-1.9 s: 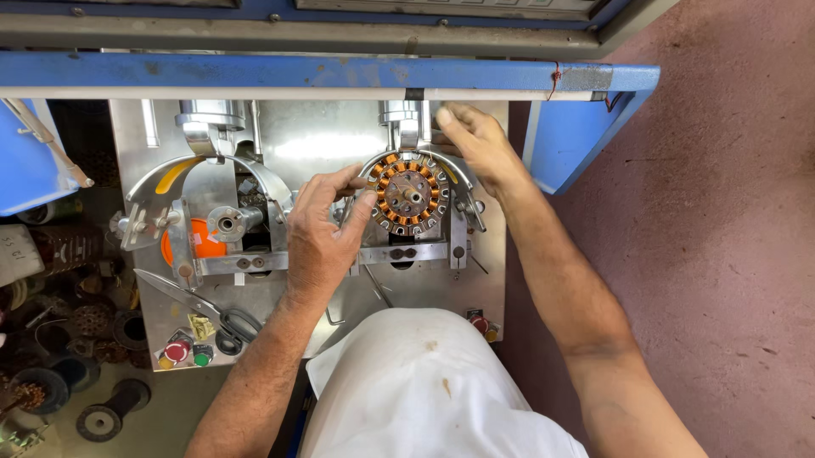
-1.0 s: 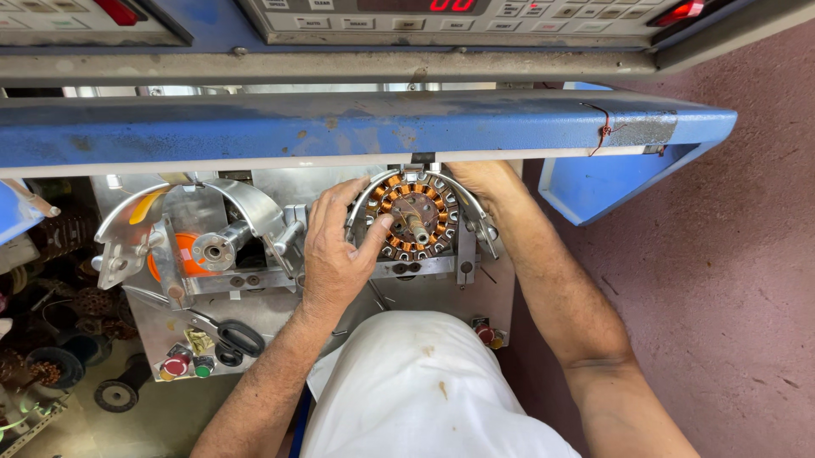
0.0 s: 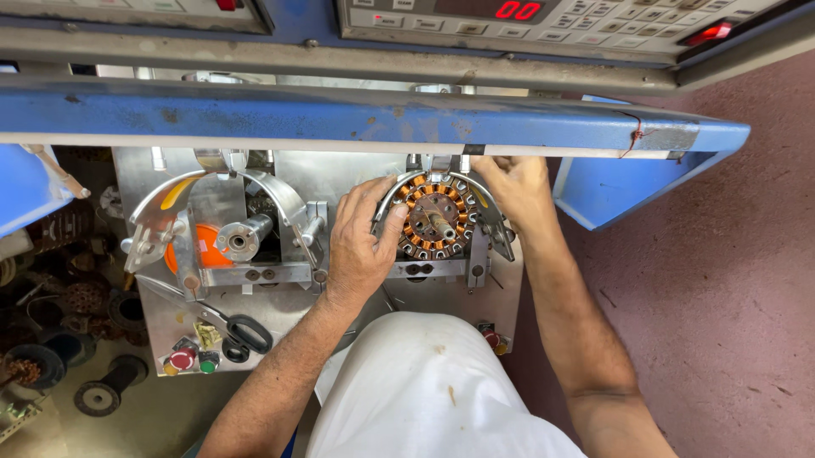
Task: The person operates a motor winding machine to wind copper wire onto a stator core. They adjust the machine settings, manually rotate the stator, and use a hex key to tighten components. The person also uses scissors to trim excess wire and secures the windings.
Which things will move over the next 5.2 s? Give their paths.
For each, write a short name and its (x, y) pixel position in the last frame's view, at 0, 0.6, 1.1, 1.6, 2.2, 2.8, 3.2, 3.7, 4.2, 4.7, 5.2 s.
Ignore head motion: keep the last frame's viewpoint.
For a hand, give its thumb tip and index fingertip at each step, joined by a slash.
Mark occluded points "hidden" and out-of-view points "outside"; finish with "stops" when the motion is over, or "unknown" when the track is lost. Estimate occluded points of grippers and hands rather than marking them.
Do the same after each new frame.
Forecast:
right hand: (472, 158)/(473, 144) (534, 150)/(639, 59) (536, 152)/(652, 57) (535, 156)/(655, 64) (528, 156)/(651, 58) (524, 153)/(650, 54) (524, 157)/(651, 59) (527, 157)/(659, 59) stops

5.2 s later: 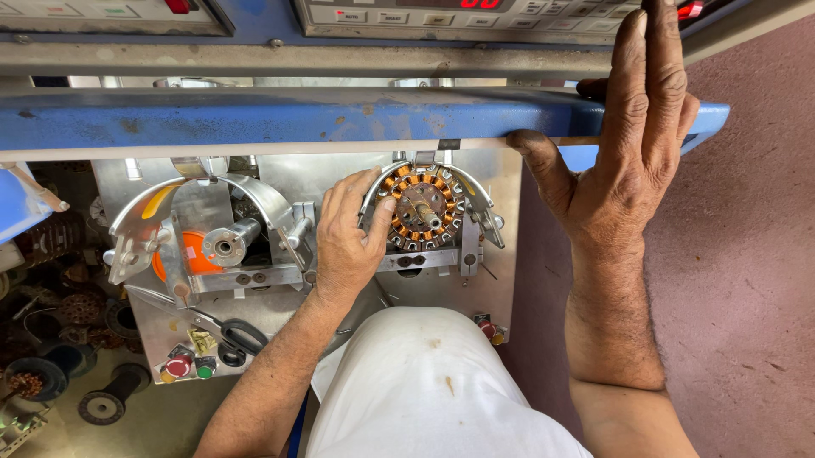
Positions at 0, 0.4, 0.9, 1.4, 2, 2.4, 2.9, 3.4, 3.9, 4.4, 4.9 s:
left hand: (390, 201)/(378, 172) (389, 200)/(378, 171) (390, 200)/(378, 170) (373, 196)/(369, 169) (375, 192)/(367, 161) (376, 193)/(367, 162) (384, 193)/(374, 166) (387, 190)/(377, 162) stops
right hand: (504, 140)/(634, 27) (505, 140)/(634, 27) (513, 130)/(641, 17) (529, 127)/(645, 18) (523, 112)/outside (516, 97)/outside (520, 107)/outside (531, 117)/outside (528, 110)/(645, 6) (528, 103)/(682, 5) (523, 103)/outside

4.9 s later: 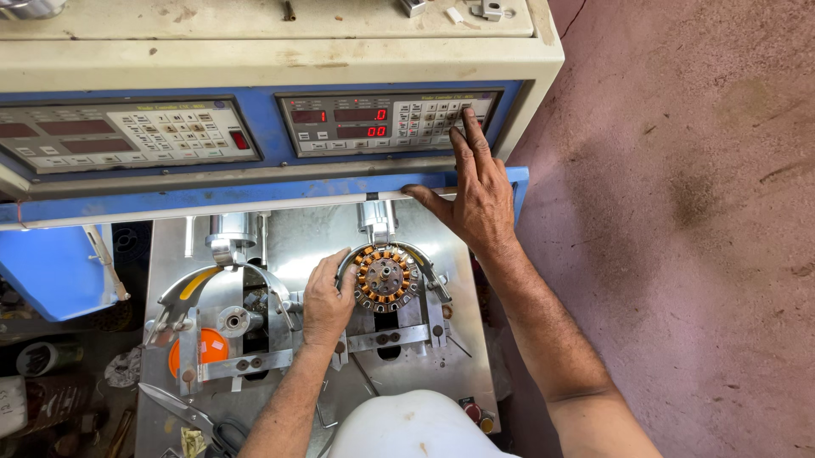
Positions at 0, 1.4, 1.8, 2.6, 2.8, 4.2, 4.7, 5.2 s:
left hand: (353, 268)/(347, 252) (351, 270)/(345, 255) (352, 271)/(346, 255) (353, 270)/(347, 254) (353, 270)/(347, 254) (352, 275)/(346, 260) (353, 278)/(342, 259) (396, 324)/(404, 312)
right hand: (408, 193)/(456, 130) (408, 193)/(448, 146) (408, 195)/(449, 149) (408, 196)/(442, 147) (408, 194)/(442, 146) (418, 247)/(427, 231) (392, 262)/(392, 254) (406, 357)/(401, 342)

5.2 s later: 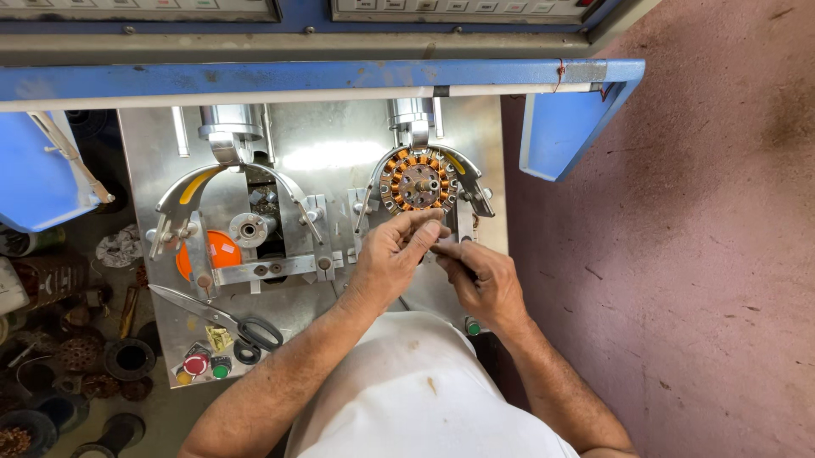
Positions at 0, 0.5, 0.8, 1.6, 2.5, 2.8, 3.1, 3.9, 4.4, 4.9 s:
large dark hex key: (404, 303) (404, 303) (404, 303) (404, 303) (510, 242) (613, 55) (578, 38) (527, 48) (523, 27) (529, 26)
curved metal wire guide: (374, 173) (374, 173) (374, 173) (374, 173) (374, 173) (389, 146) (393, 151) (386, 156) stops
left hand: (434, 226)/(440, 212) (429, 223)/(435, 226) (430, 231)/(433, 235) unknown
right hand: (439, 260)/(435, 244) (477, 313)/(477, 296) (484, 325)/(488, 300) (422, 299)/(424, 280) (489, 255)/(484, 230) (558, 50)/outside (543, 38)/outside (542, 23)/outside stops

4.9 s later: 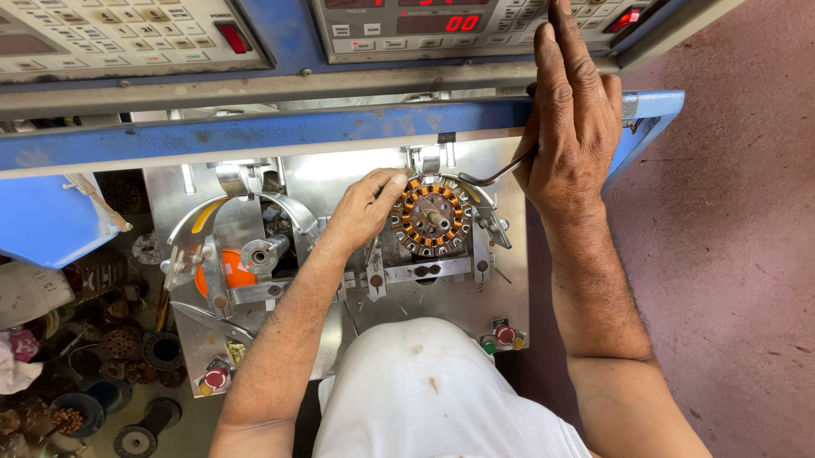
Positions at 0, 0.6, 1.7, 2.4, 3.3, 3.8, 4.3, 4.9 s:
large dark hex key: (502, 173) (501, 174) (427, 306) (407, 297) (402, 271) (405, 272) (406, 275) (407, 284)
right hand: (556, 78)/(548, 34) (553, 80)/(548, 34) (427, 316)/(426, 290) (405, 287)/(405, 265) (395, 277)/(386, 265) (399, 274)/(395, 274) (403, 269)/(394, 269) (407, 256)/(388, 264)

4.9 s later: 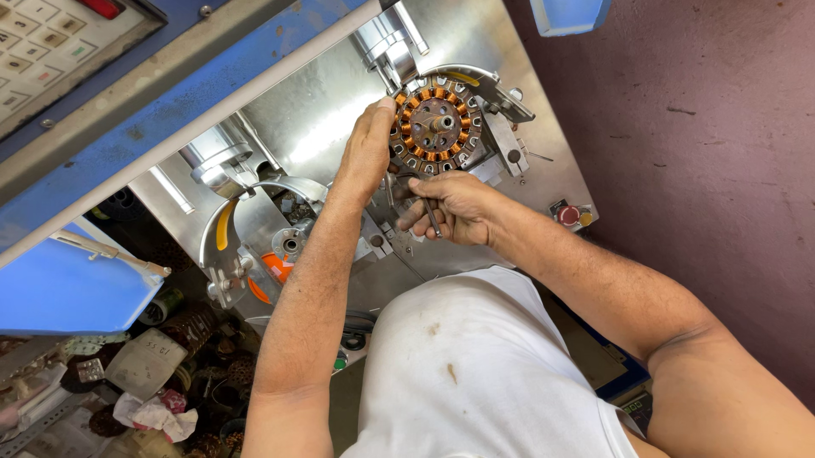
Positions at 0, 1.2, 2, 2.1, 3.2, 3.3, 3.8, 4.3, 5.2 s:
large dark hex key: (427, 207) (417, 198) (408, 201) (408, 201) (407, 201) (407, 200) (406, 202) (407, 206) (408, 218)
curved metal wire guide: (387, 131) (380, 132) (371, 130) stops
left hand: (383, 102)/(386, 101) (374, 94)/(380, 97) (366, 97)/(377, 96) stops
right hand: (414, 179)/(402, 197) (409, 195)/(397, 199) (400, 195)/(389, 201) (400, 195)/(389, 200) (399, 193)/(386, 200) stops

